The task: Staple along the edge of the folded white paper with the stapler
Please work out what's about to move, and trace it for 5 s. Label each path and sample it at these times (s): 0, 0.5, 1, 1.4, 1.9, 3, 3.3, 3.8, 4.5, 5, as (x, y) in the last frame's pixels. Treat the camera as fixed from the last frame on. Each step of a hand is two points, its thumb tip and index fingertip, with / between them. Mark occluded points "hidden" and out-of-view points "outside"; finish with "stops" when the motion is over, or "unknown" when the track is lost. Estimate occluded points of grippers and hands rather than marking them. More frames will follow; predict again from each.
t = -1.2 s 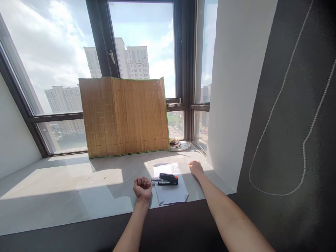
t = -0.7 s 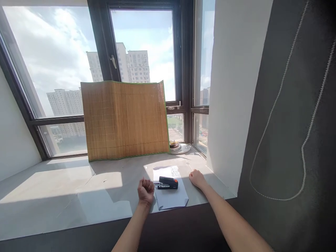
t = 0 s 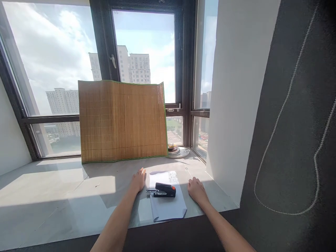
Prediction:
black stapler with orange button: (164, 190) (164, 190) (164, 190) (164, 190) (166, 190) (165, 190) (165, 190) (168, 191) (169, 189) (193, 184)
left hand: (142, 177)/(146, 173) (140, 187)/(142, 184) (142, 177)/(144, 172) (142, 185)/(145, 189) (146, 187)/(148, 188) (151, 191)/(154, 191) (151, 192)/(154, 192) (152, 197)/(154, 186) (154, 195)/(156, 189) (153, 196)/(156, 191)
right hand: (190, 183)/(190, 186) (190, 183)/(189, 186) (190, 183)/(189, 186) (190, 183)/(189, 186) (166, 193)/(167, 186) (167, 195)/(166, 188) (168, 195)/(166, 188) (170, 193)/(168, 187) (170, 190)/(169, 184) (197, 183)/(193, 178)

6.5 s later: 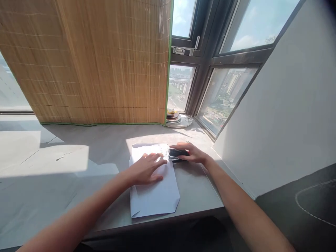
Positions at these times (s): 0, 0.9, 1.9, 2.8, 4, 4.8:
black stapler with orange button: (178, 154) (175, 157) (174, 158) (179, 148) (189, 166) (172, 169)
folded white paper: (153, 183) (150, 180) (150, 180) (149, 176) (186, 183) (169, 183)
left hand: (162, 176)/(167, 165) (158, 171)/(169, 161) (158, 170)/(169, 161) (152, 150)/(156, 149) (118, 130)/(115, 142) (81, 130)/(85, 142)
right hand: (177, 156)/(169, 147) (172, 154)/(164, 148) (172, 155)/(162, 152) (176, 150)/(174, 140) (185, 167)/(186, 158) (159, 146)/(159, 139)

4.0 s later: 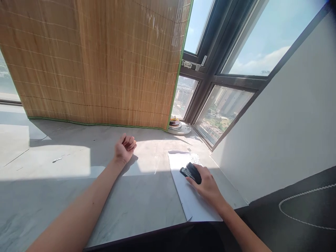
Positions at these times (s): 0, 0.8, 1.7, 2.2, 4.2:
black stapler with orange button: (191, 173) (175, 175) (129, 177) (158, 178) (168, 173)
folded white paper: (193, 190) (173, 190) (127, 196) (157, 192) (168, 186)
left hand: (128, 133)/(123, 145) (87, 130)/(90, 144) (90, 129)/(92, 144) (101, 127)/(100, 143) (111, 127)/(107, 142)
right hand: (191, 174)/(192, 165) (163, 152)/(162, 144) (126, 160)/(120, 155) (154, 162)/(147, 158) unknown

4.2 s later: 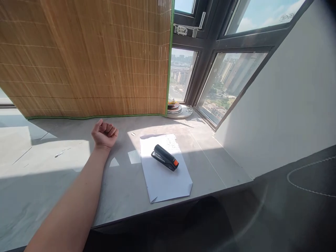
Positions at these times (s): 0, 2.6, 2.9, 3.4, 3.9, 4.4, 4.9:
black stapler with orange button: (165, 157) (165, 157) (165, 157) (164, 148) stops
folded white paper: (165, 169) (165, 169) (165, 169) (167, 162) (166, 159) stops
left hand: (101, 117)/(101, 133) (109, 120)/(105, 133) (128, 125)/(128, 133) (146, 142)/(147, 142) (147, 146)/(150, 138) (146, 142)/(148, 141) (143, 136)/(145, 139)

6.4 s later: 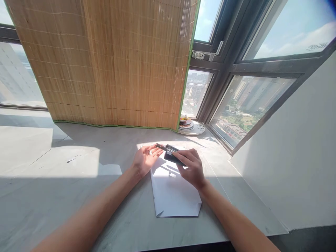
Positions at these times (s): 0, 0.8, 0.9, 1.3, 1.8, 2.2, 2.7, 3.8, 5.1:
black stapler with orange button: (174, 155) (171, 170) (172, 170) (172, 170) (172, 170) (172, 170) (172, 170) (176, 160) (176, 165)
short strip of staples: hidden hidden hidden hidden hidden (141, 148) hidden (157, 159) hidden
short strip of staples: hidden hidden hidden hidden (174, 146) (201, 150) hidden (198, 149) (198, 149)
left hand: (153, 145)/(157, 143) (162, 149)/(164, 142) (164, 152)/(164, 143) (166, 158)/(169, 144) (154, 149)/(160, 142) (137, 149)/(142, 148) (150, 145)/(151, 144) (161, 162)/(163, 162) (165, 165)/(165, 158)
right hand: (178, 160)/(172, 155) (172, 166)/(167, 155) (171, 167)/(166, 153) (170, 167)/(163, 158) (180, 154)/(175, 148) (202, 150)/(200, 150) (188, 150)/(184, 150) (178, 165)/(174, 160) (176, 168)/(172, 161)

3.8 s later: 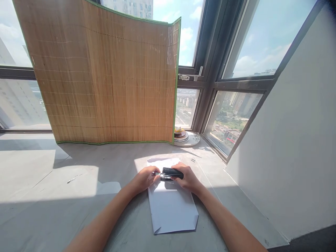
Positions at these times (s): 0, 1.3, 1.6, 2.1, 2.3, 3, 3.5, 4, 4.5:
black stapler with orange button: (172, 174) (172, 178) (183, 162) (192, 167) (188, 171) (186, 173) (184, 172) (181, 171) (180, 172)
folded white paper: (171, 197) (171, 197) (171, 195) (161, 194) (160, 193) (159, 189) (161, 194) (161, 199) (161, 199)
left hand: (158, 176)/(160, 176) (161, 179)/(161, 172) (153, 170)/(155, 164) (141, 164)/(141, 162) (143, 164)/(144, 161) (145, 163)/(146, 157) (165, 182)/(168, 178) (170, 196)/(177, 181) (171, 195)/(176, 181)
right hand: (174, 178)/(170, 173) (172, 181)/(168, 174) (184, 164)/(182, 158) (193, 169)/(189, 163) (190, 173)/(186, 166) (187, 175)/(181, 169) (182, 171)/(175, 166) (180, 169)/(173, 164) (180, 169)/(172, 165)

